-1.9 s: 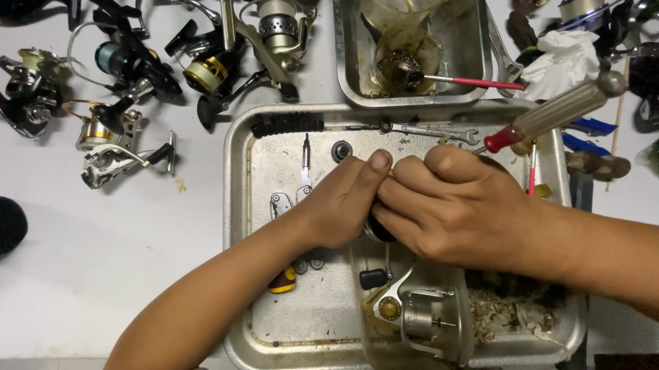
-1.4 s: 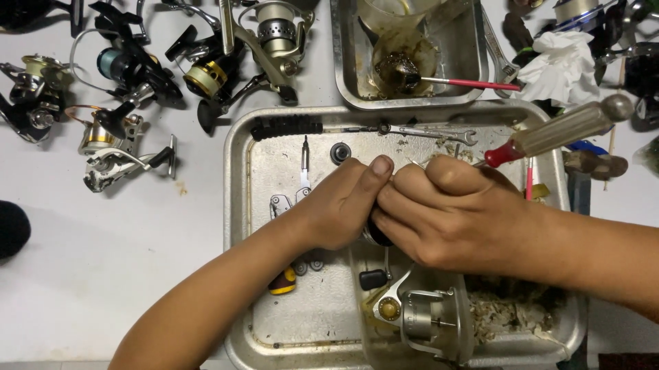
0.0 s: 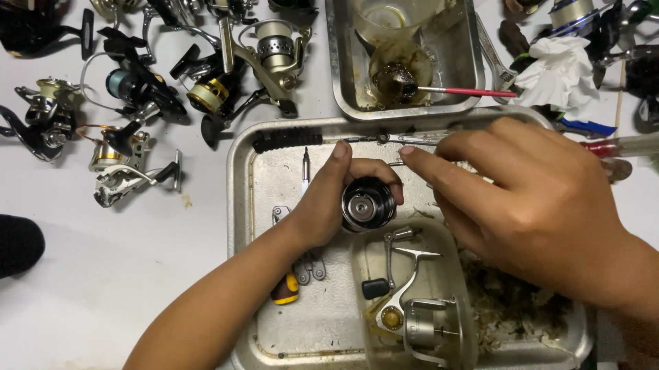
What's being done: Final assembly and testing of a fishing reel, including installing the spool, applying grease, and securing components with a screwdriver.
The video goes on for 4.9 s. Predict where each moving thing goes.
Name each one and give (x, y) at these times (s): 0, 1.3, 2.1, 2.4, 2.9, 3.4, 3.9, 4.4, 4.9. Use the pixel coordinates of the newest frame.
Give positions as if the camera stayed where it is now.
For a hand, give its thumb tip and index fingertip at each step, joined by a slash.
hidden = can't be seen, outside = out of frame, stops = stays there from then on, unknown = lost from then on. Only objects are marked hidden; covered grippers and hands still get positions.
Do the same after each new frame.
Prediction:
black reel spool with silver rim: (368, 203) (387, 199) (387, 209) (385, 217) (380, 206) (382, 205) (385, 200) (391, 211) (393, 210)
screwdriver with clear and red handle: (602, 148) (550, 136) (527, 136) (511, 131) (575, 134) (591, 124) hidden hidden hidden
left hand: (346, 142)/(398, 196) (416, 233)/(406, 176) (406, 233)/(416, 182) (404, 240)/(401, 199) (402, 228)/(399, 194) (413, 227)/(409, 193) (415, 228)/(409, 187) (422, 242)/(419, 202) (425, 242)/(414, 192)
right hand: (434, 166)/(415, 153) (404, 165)/(408, 174) (404, 171)/(421, 196) (397, 171)/(405, 200) (411, 175)/(408, 183) (400, 176)/(417, 178) (422, 179)/(416, 170) (458, 177)/(453, 167) (439, 203)/(437, 194)

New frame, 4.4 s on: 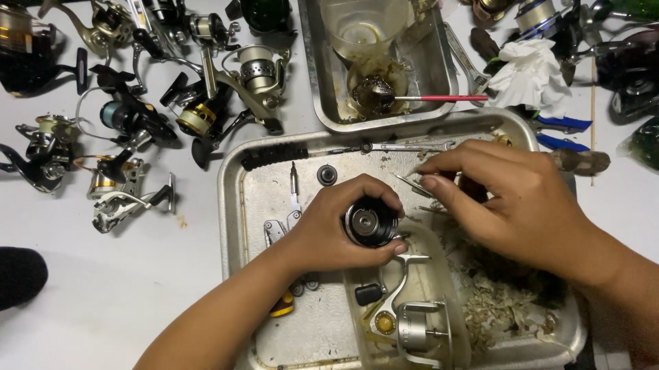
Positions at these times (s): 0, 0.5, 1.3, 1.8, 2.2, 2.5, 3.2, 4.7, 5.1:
screwdriver with clear and red handle: hidden hidden (552, 161) (519, 144) (505, 139) (492, 136) (481, 137) (514, 140) (497, 144)
left hand: (402, 249)/(396, 210) (404, 249)/(391, 201) (407, 243)/(400, 191) (404, 238)/(395, 191) (404, 240)/(398, 194) (393, 243)/(395, 196) (397, 254)/(391, 224) (399, 253)/(398, 209) (397, 252)/(400, 213)
right hand: (429, 185)/(425, 175) (423, 209)/(421, 200) (453, 188)/(418, 167) (400, 188)/(385, 185) (402, 181)/(400, 191) (400, 196)/(394, 201) (387, 214)/(395, 218) (395, 199)/(408, 212) (400, 199)/(401, 215)

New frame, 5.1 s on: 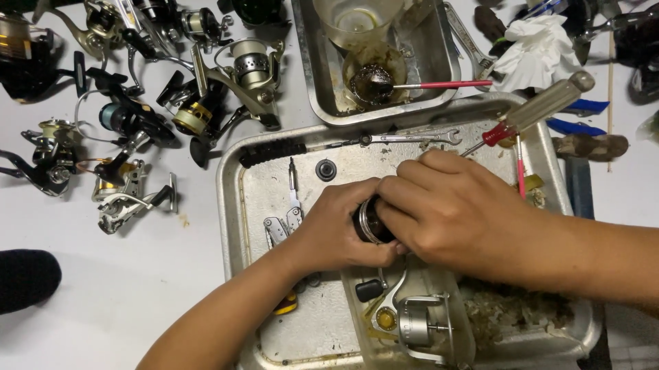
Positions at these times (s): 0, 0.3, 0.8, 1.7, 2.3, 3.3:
black reel spool with silver rim: (373, 221) (372, 225) (374, 238) (375, 217) stops
screwdriver with clear and red handle: (497, 134) (486, 134) (468, 130) (610, 122) hidden (500, 135)
left hand: (395, 248)/(398, 208) (386, 249)/(388, 213) (393, 261)/(396, 229) (397, 249)/(400, 202) (409, 253)/(400, 193) (406, 248)/(395, 190)
right hand: (397, 194)/(398, 211) (396, 198)/(393, 214) (383, 222)/(398, 226) (448, 180)/(427, 162) (472, 182)/(452, 155) (387, 181)/(402, 200)

